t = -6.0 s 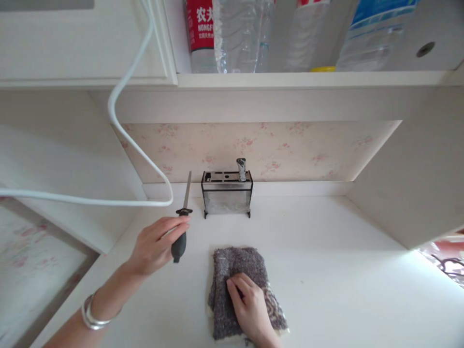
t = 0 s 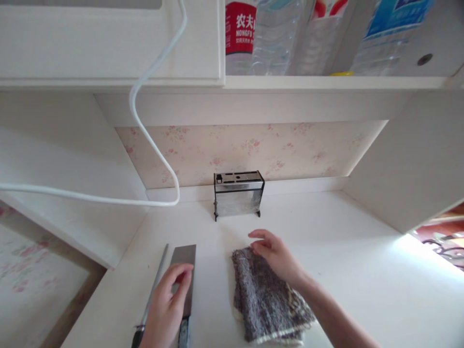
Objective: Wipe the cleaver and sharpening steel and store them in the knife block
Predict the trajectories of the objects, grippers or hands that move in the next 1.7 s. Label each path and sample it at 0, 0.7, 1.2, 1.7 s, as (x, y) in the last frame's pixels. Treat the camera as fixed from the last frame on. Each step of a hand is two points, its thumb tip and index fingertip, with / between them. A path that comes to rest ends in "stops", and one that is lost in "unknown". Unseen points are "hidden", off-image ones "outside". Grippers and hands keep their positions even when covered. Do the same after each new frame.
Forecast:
metal knife block with black frame: (239, 194) (239, 193) (212, 189) (188, 197)
left hand: (188, 274)/(190, 269) (224, 190)/(224, 182) (194, 190)/(192, 177) (167, 199)/(166, 186)
right hand: (253, 244)/(250, 238) (256, 188)/(255, 181) (232, 192)/(232, 178) (205, 201)/(205, 186)

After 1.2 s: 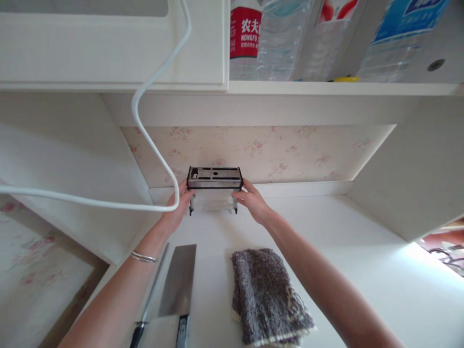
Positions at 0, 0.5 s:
metal knife block with black frame: (214, 190) (190, 198)
left hand: (195, 191)/(194, 178) (169, 199)/(168, 187)
right hand: (233, 194)/(233, 180) (206, 203)/(207, 187)

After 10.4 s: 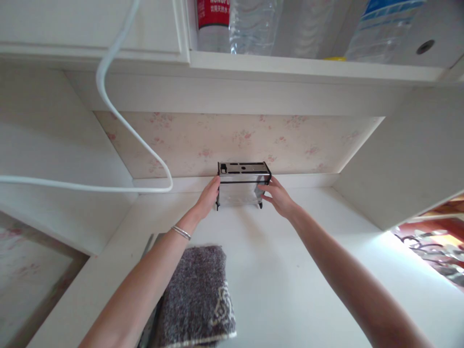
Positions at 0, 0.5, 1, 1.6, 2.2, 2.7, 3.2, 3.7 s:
steel cleaver: (159, 241) (159, 241) (159, 241) (159, 241) (155, 277) (179, 264) (219, 259) (226, 255)
gray-brown patterned cloth: (197, 295) (197, 295) (197, 295) (197, 295) (209, 295) (257, 268) (250, 282) (248, 283)
right hand: (259, 187)/(260, 177) (262, 188)/(262, 176) (261, 194)/(266, 181) (225, 271)/(222, 268) (219, 287)/(212, 281) (262, 270)/(257, 260) (258, 277)/(248, 277) (234, 313)/(236, 304)

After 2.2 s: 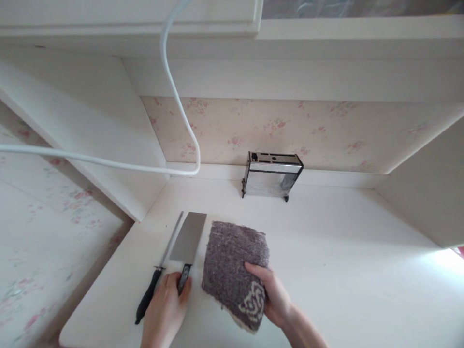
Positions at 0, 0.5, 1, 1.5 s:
steel cleaver: (188, 246) (210, 238) (249, 240) (256, 237)
gray-brown patterned cloth: (234, 271) (281, 257) (275, 267) (273, 268)
left hand: (187, 279)/(182, 279) (209, 279)/(205, 270) (246, 287)/(241, 282) (255, 292)/(251, 284)
right hand: (247, 265)/(238, 258) (289, 258)/(282, 249) (286, 263)/(276, 261) (261, 289)/(262, 283)

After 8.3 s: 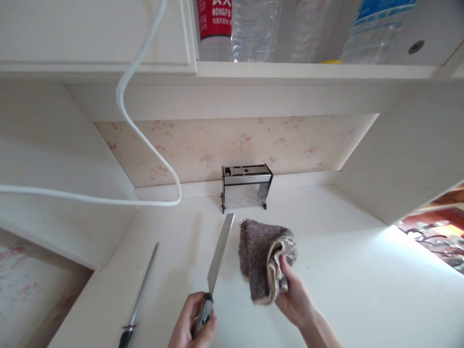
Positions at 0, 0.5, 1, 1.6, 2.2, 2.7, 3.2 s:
steel cleaver: hidden hidden (238, 280) (215, 255) (233, 259) (241, 268) (248, 278)
gray-brown patterned cloth: (266, 258) (245, 275) (267, 254) (268, 249) (250, 270) (271, 237) (314, 244)
right hand: (276, 257)/(267, 257) (237, 284)/(234, 279) (259, 245)/(257, 247) (277, 259)/(271, 259) (240, 274)/(239, 266) (265, 235)/(266, 231) (319, 245)/(313, 240)

